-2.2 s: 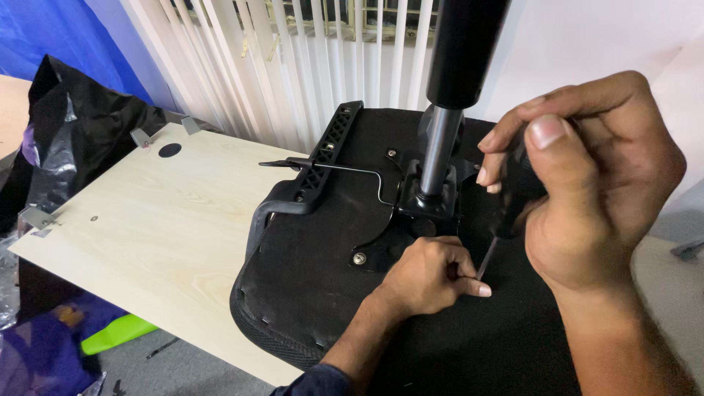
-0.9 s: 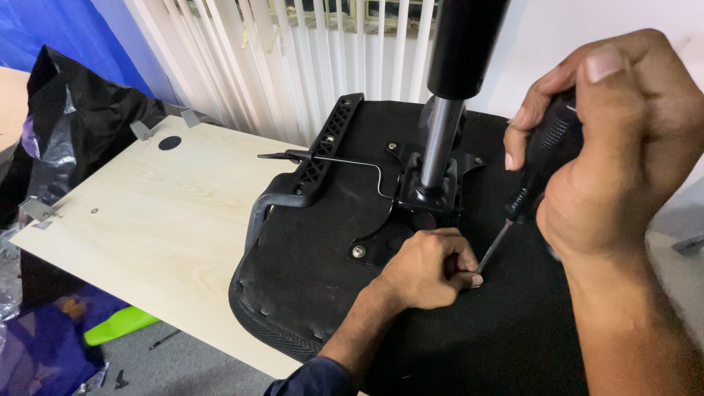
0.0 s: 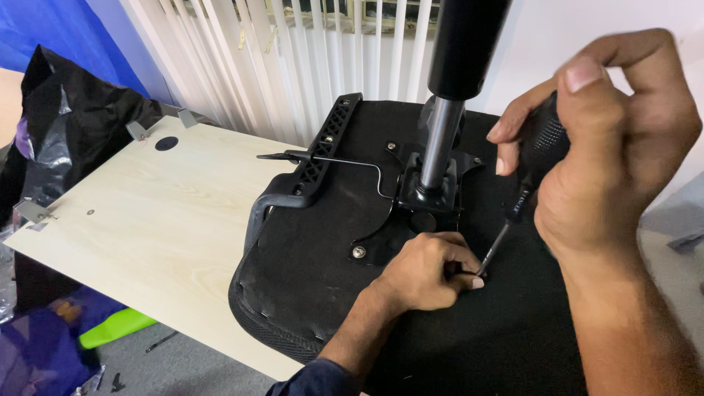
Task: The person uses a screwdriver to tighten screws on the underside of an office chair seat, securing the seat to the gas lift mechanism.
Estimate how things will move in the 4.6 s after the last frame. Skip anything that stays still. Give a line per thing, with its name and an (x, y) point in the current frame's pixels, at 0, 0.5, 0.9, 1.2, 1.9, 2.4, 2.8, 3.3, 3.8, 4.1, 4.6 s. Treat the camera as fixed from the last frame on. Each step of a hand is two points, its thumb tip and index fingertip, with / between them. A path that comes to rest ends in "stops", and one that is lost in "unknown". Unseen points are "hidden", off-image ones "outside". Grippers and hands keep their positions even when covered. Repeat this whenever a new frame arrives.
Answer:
black-handled screwdriver: (533, 167) (542, 175) (533, 171) (544, 173) (520, 174) (522, 173) (518, 175) (520, 175) (505, 180) (511, 176) (512, 171)
left hand: (476, 288)/(476, 279) (476, 287)/(476, 281) (476, 288)/(474, 281) (474, 286)/(474, 280) (474, 286)/(470, 279) (474, 286)/(469, 280) (473, 287)/(469, 279) (474, 288)/(468, 282) (474, 287)/(458, 284) stops
right hand: (576, 69)/(549, 90) (601, 78)/(572, 99) (579, 76)/(555, 104) (602, 90)/(566, 112) (561, 99)/(525, 128) (571, 93)/(536, 119) (562, 98)/(529, 132) (557, 96)/(527, 116) (525, 114)/(505, 116) (543, 126)/(511, 132) (570, 121)/(514, 139)

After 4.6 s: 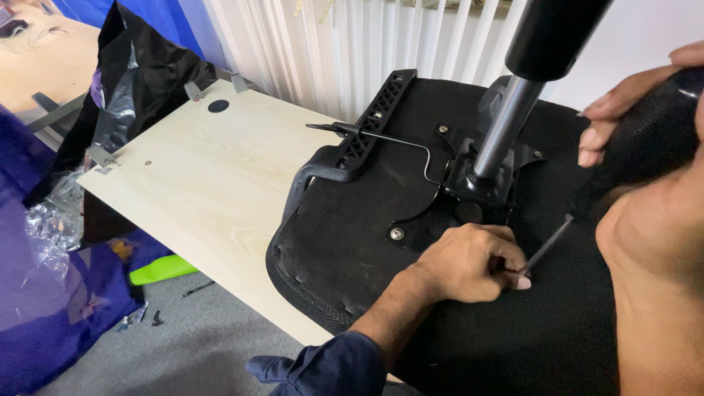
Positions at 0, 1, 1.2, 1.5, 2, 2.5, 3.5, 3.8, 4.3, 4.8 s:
black-handled screwdriver: (618, 164) (603, 171) (595, 164) (585, 169) (607, 180) (643, 179) (692, 191) (702, 201) (676, 192) (671, 196)
left hand: (526, 286)/(512, 284) (526, 290)/(520, 284) (526, 290)/(512, 284) (528, 295)/(515, 285) (530, 292)/(510, 283) (535, 290)/(505, 282) (546, 295)/(517, 286) stops
right hand: outside/(626, 127) (662, 110)/(605, 126) (655, 119)/(593, 126) (643, 118)/(575, 140) (699, 128)/(619, 132) outside/(656, 135) outside/(677, 190) outside/(692, 189) outside/(672, 181) outside/(688, 131)

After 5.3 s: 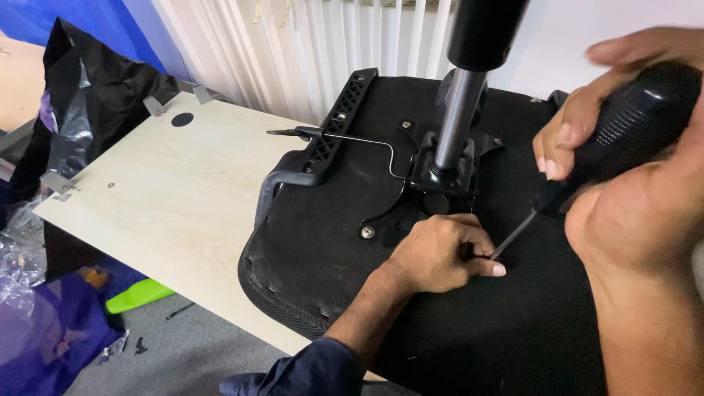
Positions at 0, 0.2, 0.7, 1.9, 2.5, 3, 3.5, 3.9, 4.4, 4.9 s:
black-handled screwdriver: (588, 162) (592, 162) (597, 171) (624, 171) (593, 165) (590, 166) (567, 161) (577, 167) (602, 166) (600, 164)
right hand: (703, 111)/(584, 142) outside/(597, 129) (700, 98)/(611, 113) outside/(626, 136) (688, 94)/(611, 115) (703, 118)/(584, 116) (681, 88)/(582, 111) (692, 98)/(595, 118) outside/(612, 126) outside/(608, 125)

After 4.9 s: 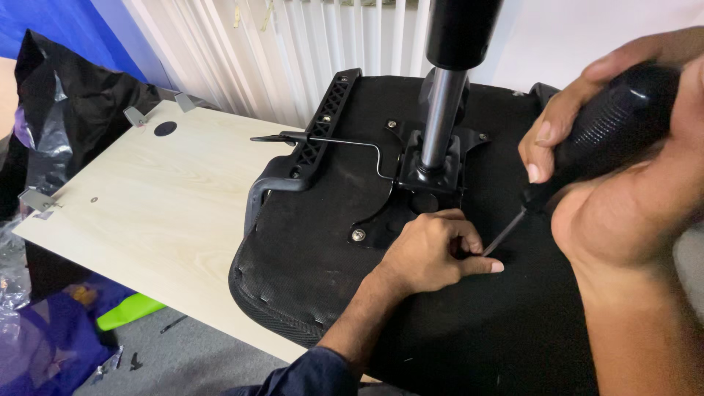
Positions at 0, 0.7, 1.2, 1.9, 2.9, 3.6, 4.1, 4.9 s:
black-handled screwdriver: (575, 157) (557, 155) (549, 163) (572, 158) (577, 154) (559, 156) (536, 153) (534, 150)
right hand: (697, 94)/(581, 118) (695, 72)/(576, 89) (619, 81)/(587, 97) (669, 66)/(582, 118) (677, 55)/(596, 101) (632, 64)/(581, 99) (603, 68)/(553, 83) (627, 55)/(542, 92)

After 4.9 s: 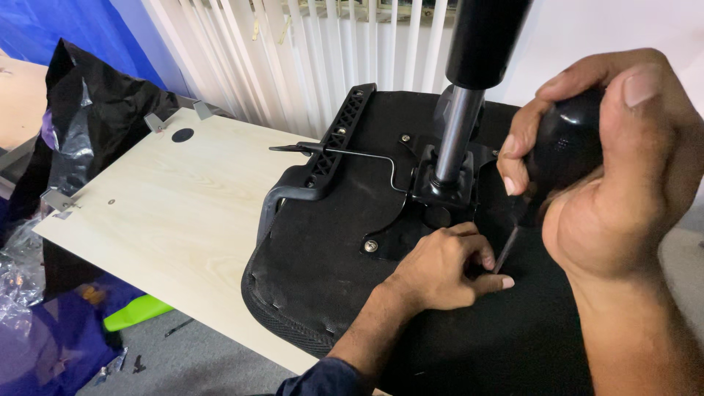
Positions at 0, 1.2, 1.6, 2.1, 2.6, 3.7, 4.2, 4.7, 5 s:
black-handled screwdriver: (547, 171) (561, 185) (562, 186) (573, 180) (561, 184) (564, 184) (577, 176) stops
right hand: (638, 85)/(554, 115) (639, 106)/(590, 129) (641, 115)/(595, 107) (670, 86)/(584, 118) (628, 107)/(581, 119) (643, 102)/(596, 116) (698, 88)/(608, 83) (621, 114)/(628, 84) (656, 110)/(604, 90)

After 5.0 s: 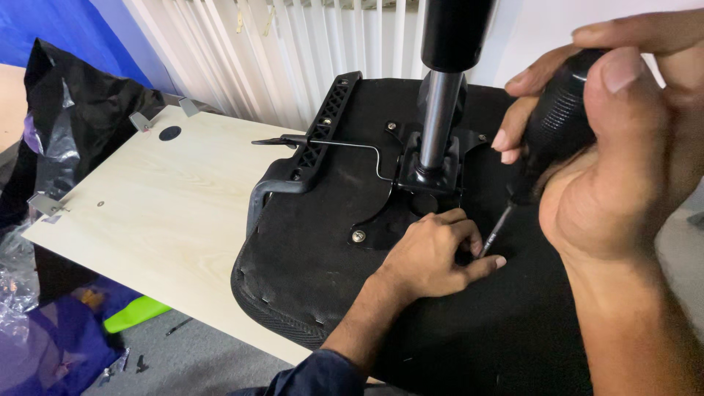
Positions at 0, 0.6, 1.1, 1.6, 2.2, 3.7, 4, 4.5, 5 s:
black-handled screwdriver: (541, 152) (535, 152) (554, 154) (555, 169) (546, 164) (556, 168) (563, 164) (536, 161) (543, 168)
left hand: (501, 267)/(468, 259) (499, 273)/(468, 259) (498, 266)/(461, 263) (496, 269)/(469, 260) (492, 269)/(464, 260) (485, 267)/(486, 257) stops
right hand: (617, 79)/(571, 62) (624, 69)/(551, 76) (640, 72)/(572, 101) (613, 81)/(554, 107) (653, 57)/(567, 126) (679, 102)/(557, 110) (618, 79)/(581, 71) (609, 86)/(544, 106) (595, 80)/(556, 106)

